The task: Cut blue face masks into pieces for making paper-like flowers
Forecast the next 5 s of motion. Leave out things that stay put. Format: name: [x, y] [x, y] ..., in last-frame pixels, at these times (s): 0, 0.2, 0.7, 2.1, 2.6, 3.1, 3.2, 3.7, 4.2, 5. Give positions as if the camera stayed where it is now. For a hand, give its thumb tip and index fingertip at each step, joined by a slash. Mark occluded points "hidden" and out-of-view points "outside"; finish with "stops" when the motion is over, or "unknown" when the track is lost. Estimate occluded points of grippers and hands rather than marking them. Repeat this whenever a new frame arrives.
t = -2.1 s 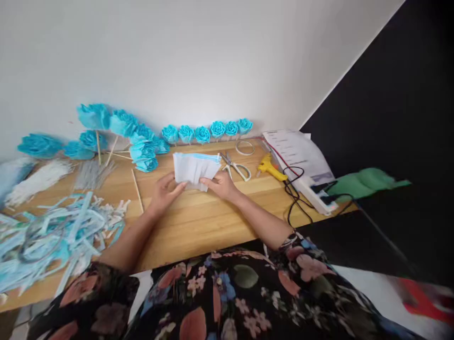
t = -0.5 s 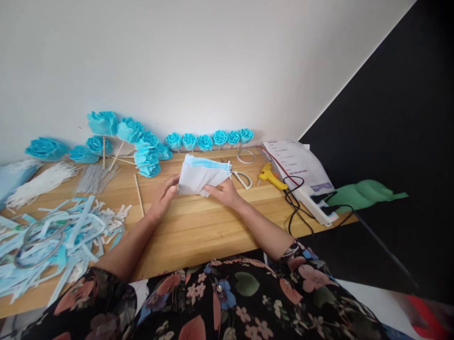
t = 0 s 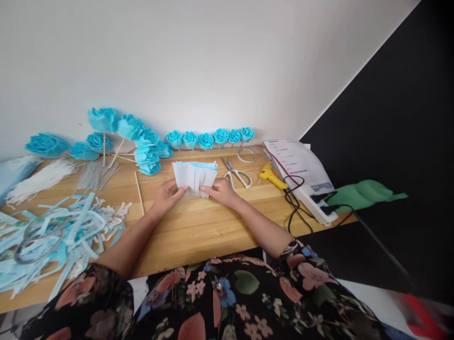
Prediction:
stack of blue face masks: [194, 177] [202, 174] [194, 179] [193, 176] [190, 178] [191, 177] [191, 177] [192, 177] [190, 177] [178, 171]
right hand: [200, 188]/[207, 196] [202, 188]/[203, 192] [201, 190]/[205, 195] [201, 187]/[209, 194] [200, 187]/[205, 192] [201, 186]/[210, 192] [201, 186]/[210, 192] [200, 187]/[201, 189] [200, 187]/[201, 190] [196, 193]/[194, 184]

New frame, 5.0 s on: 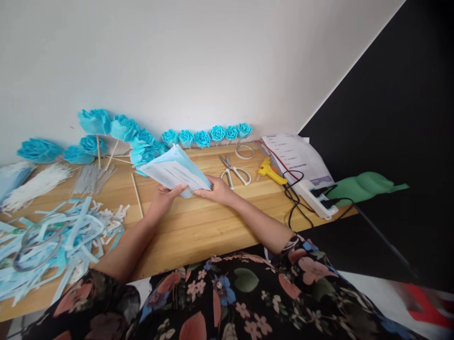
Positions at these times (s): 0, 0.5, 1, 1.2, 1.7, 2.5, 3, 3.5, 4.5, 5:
stack of blue face masks: [175, 171] [189, 172] [188, 181] [188, 181] [188, 182] [200, 166] [202, 173] [194, 172] [191, 176] [193, 172]
left hand: [188, 185]/[185, 182] [171, 174]/[171, 170] unknown
right hand: [195, 193]/[192, 183] [207, 173]/[208, 172] [205, 177]/[204, 173] [205, 178]/[204, 174] [205, 177]/[205, 175] [205, 173]/[205, 174] [209, 174]/[209, 177] [201, 182]/[207, 186] [198, 186]/[210, 192] [199, 185]/[210, 191]

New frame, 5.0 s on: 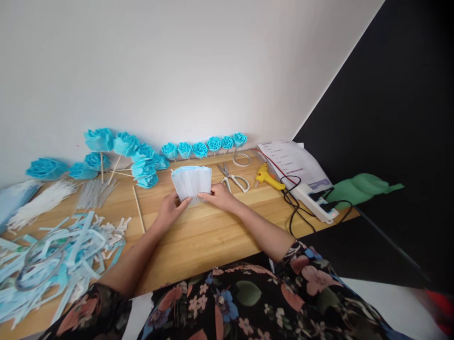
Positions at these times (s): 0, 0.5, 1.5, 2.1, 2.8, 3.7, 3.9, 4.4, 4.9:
stack of blue face masks: [192, 182] [197, 181] [191, 185] [199, 181] [181, 180] [192, 192] [190, 192] stops
left hand: [191, 197]/[189, 194] [188, 196]/[187, 195] [190, 197]/[188, 192] [188, 197]/[186, 195] [180, 190]/[179, 185] unknown
right hand: [198, 195]/[210, 199] [199, 192]/[208, 198] [198, 194]/[210, 199] [200, 192]/[209, 199] [203, 187]/[205, 189] [206, 184]/[203, 173] [205, 187]/[203, 179] [206, 191]/[203, 189] [207, 187]/[202, 183]

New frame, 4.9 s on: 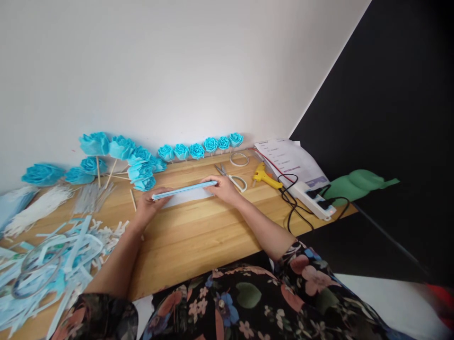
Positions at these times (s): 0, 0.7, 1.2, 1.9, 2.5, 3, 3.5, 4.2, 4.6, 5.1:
stack of blue face masks: [185, 195] [184, 195] [184, 199] [184, 194] [186, 189] [188, 184] [186, 188] [186, 187] [188, 187] [186, 190]
right hand: [204, 188]/[199, 184] [201, 187]/[199, 185] [196, 197]/[193, 188] [197, 191]/[198, 193] [194, 198]/[196, 198] [193, 197]/[195, 199] [192, 201]/[197, 203] [193, 199]/[198, 202] [194, 199]/[199, 203] [192, 202]/[202, 206]

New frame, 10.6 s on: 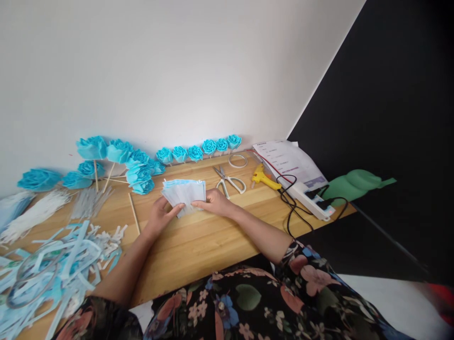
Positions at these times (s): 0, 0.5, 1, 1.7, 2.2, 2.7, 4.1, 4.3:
stack of blue face masks: [185, 195] [183, 196] [189, 192] [198, 225] [198, 223] [186, 198] [183, 190] [182, 190]
left hand: [183, 203]/[181, 200] [184, 204]/[182, 200] [181, 201]/[180, 201] [189, 219]/[185, 222] [190, 215]/[191, 214] [174, 198]/[178, 189] [184, 203]/[181, 199] [183, 202]/[181, 200]

